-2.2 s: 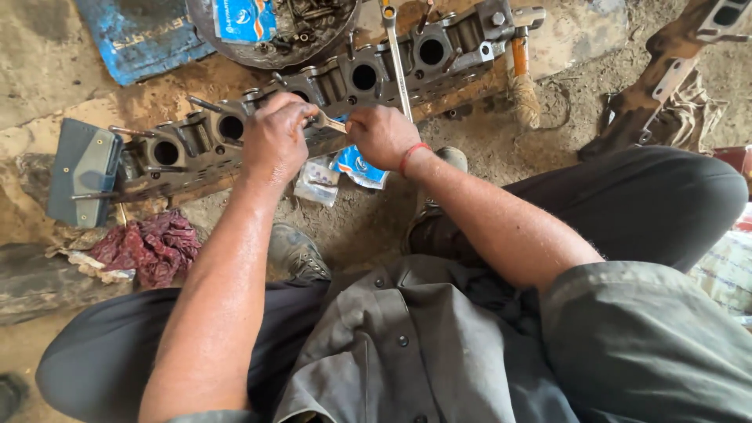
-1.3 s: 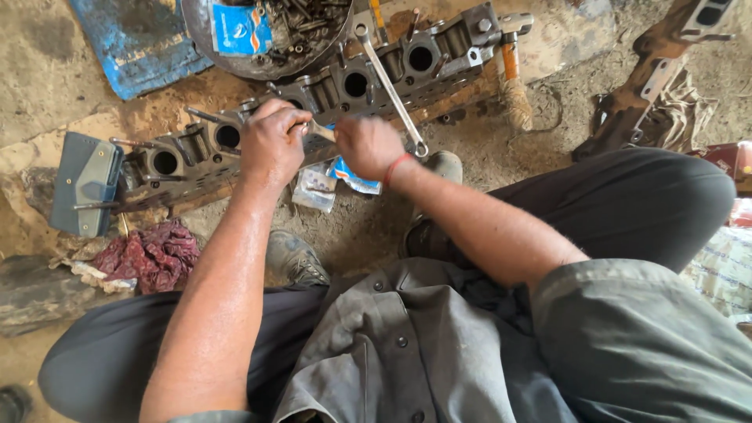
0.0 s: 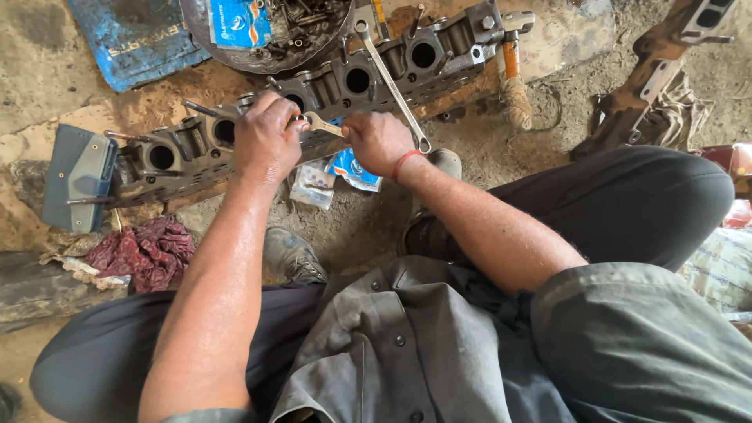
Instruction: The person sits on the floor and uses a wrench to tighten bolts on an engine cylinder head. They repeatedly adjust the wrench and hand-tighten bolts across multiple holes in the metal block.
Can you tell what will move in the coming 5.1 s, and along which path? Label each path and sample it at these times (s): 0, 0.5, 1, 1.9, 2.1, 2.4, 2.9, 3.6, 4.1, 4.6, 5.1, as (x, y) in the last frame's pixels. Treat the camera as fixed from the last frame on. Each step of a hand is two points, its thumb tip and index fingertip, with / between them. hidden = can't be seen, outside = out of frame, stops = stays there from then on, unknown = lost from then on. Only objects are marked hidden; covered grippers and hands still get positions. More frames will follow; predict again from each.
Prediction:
short open-end wrench: (340, 130) (338, 128) (310, 144) (335, 115) (334, 115) (332, 116) (316, 130) (297, 117) (282, 108) (283, 82) (365, 101)
small hex nut: (304, 121) (307, 121) (305, 123) (327, 108) (326, 107) (321, 110) hidden hidden hidden (313, 102) (319, 111)
left hand: (308, 123)/(297, 116) (299, 114)/(302, 114) (299, 114)/(303, 116) (315, 119)/(319, 103) (317, 111)/(322, 103) (309, 107)/(318, 105) (311, 107)/(319, 106) (305, 123)/(323, 111) (321, 107)/(314, 103) (317, 105)/(309, 99) (323, 115)/(313, 106)
right hand: (347, 128)/(347, 132) (341, 127)/(345, 129) (306, 152)/(302, 161) (336, 117)/(344, 113) (335, 114)/(342, 110) (337, 123)/(339, 111) (336, 147)/(310, 121) (264, 184)/(256, 160) (210, 99)/(223, 81) (217, 53)/(235, 37) (394, 120)/(378, 121)

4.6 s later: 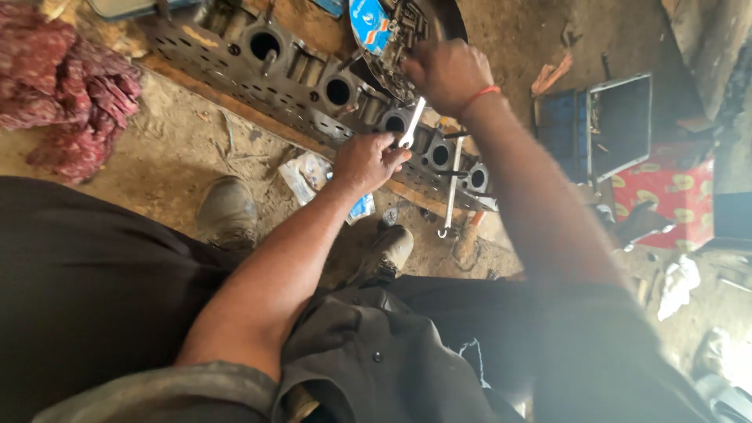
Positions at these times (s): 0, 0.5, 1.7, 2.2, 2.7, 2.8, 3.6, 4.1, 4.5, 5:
short open-end wrench: (415, 120) (451, 185) (402, 179) (391, 162) (395, 175) (402, 177) (415, 127) (445, 144) (475, 162) (590, 208)
left hand: (410, 151)/(399, 137) (401, 157)/(398, 144) (391, 154)/(395, 140) (386, 151)/(393, 139) (391, 149)/(394, 137) (390, 152)/(394, 140) (401, 161)/(402, 144) (401, 165)/(405, 147) (398, 159)/(404, 148) (420, 155)/(401, 147)
right hand: (404, 60)/(415, 62) (459, 213)/(445, 203) (404, 195)/(390, 190) (371, 171)/(368, 173) (383, 186)/(379, 189) (394, 190)/(390, 196) (420, 110)/(424, 93) (425, 182)/(426, 182) (492, 160)/(501, 144) (623, 215)/(621, 210)

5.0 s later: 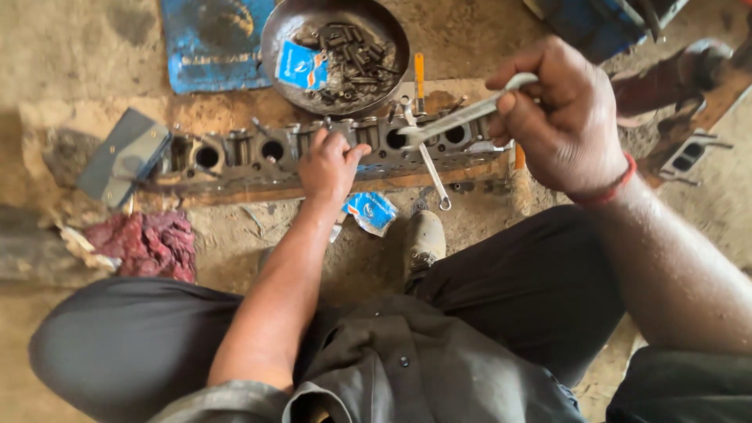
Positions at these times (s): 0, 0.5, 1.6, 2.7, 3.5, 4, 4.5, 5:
short open-end wrench: (468, 113) (545, 98) (452, 75) hidden (344, 129) hidden hidden hidden
left hand: (368, 150)/(344, 154) (357, 133)/(346, 132) (324, 110)/(325, 110) (326, 119)/(323, 98) (342, 115)/(327, 114) (348, 124)/(317, 105) (327, 115)/(318, 84) (321, 115)/(323, 86)
right hand: (508, 95)/(505, 90) (577, 40)/(560, 59) (425, 96)/(433, 88) (310, 118)/(341, 110) (342, 171)/(358, 149) (339, 165)/(352, 150) (344, 159)/(357, 148) (352, 160)/(352, 153)

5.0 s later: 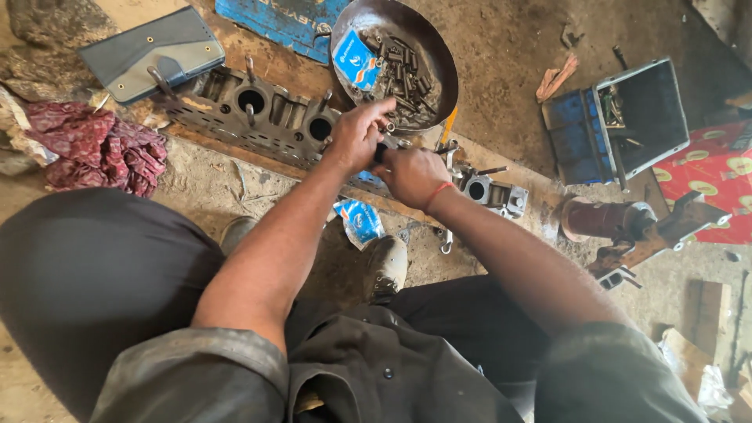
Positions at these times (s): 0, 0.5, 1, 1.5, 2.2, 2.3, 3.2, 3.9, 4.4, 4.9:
short open-end wrench: hidden hidden hidden hidden hidden hidden hidden (425, 130) (423, 101) (406, 111)
left hand: (376, 120)/(393, 98) (393, 133)/(388, 98) (398, 132)/(377, 121) (394, 138)/(381, 106) (398, 136)/(383, 121) (393, 132)/(400, 119) (388, 136)/(408, 118) (404, 148)/(382, 117) (407, 145)/(386, 106) (393, 141)/(381, 116)
right hand: (385, 175)/(386, 168) (382, 173)/(386, 166) (368, 170)/(393, 153) (377, 174)/(389, 160) (387, 173)/(388, 163) (394, 175)/(377, 172) (400, 166)/(388, 158) (444, 119)/(436, 113) (416, 112)/(409, 108) (402, 123)/(397, 117)

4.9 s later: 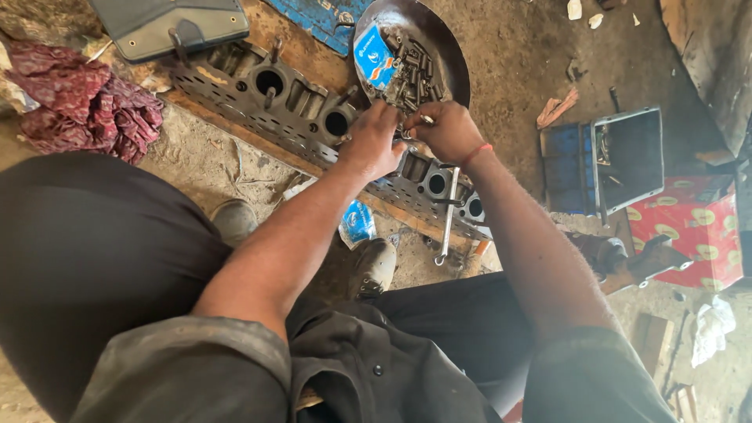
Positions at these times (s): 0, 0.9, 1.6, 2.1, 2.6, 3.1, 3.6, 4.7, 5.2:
short open-end wrench: (421, 121) (465, 123) (471, 133) (476, 140) (453, 133) (481, 149) (476, 159) (436, 126) (437, 131)
right hand: (415, 132)/(410, 126) (416, 138)/(406, 132) (413, 137)/(407, 125) (399, 130)/(417, 133) (404, 135)/(412, 125) (402, 140)/(417, 141) (403, 138)/(414, 132) (463, 116)/(465, 113) (464, 123)/(464, 118)

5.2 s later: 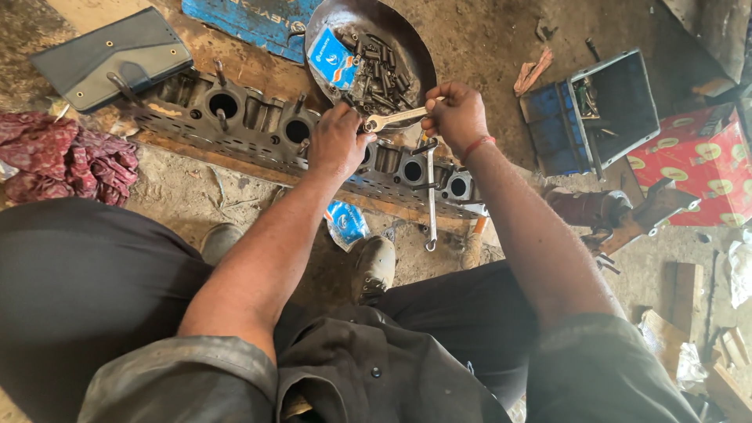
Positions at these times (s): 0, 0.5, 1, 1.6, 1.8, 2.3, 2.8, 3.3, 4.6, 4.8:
short open-end wrench: (404, 115) (402, 126) (391, 144) (365, 128) (373, 120) (389, 107) (421, 82) (337, 164) (357, 149) (358, 148)
long ring spanner: (431, 194) (431, 194) (431, 194) (431, 194) (431, 194) (431, 194) (431, 194) (431, 194) (406, 182) (400, 184)
left hand: (375, 139)/(358, 126) (376, 140)/(358, 127) (367, 136)/(358, 125) (354, 167)/(358, 134) (357, 151)/(353, 126) (352, 150)/(354, 130) (379, 139)/(363, 149) (340, 164)/(347, 182) (361, 152)/(360, 165) (363, 151)/(360, 167)
right hand: (429, 101)/(428, 97) (417, 124)/(423, 123) (419, 176)/(404, 140) (339, 170)/(346, 150) (302, 112)/(323, 90) (393, 58)/(409, 67) (444, 87)/(445, 89) (418, 226)/(443, 211) (416, 191)/(406, 198) (413, 195)/(401, 200)

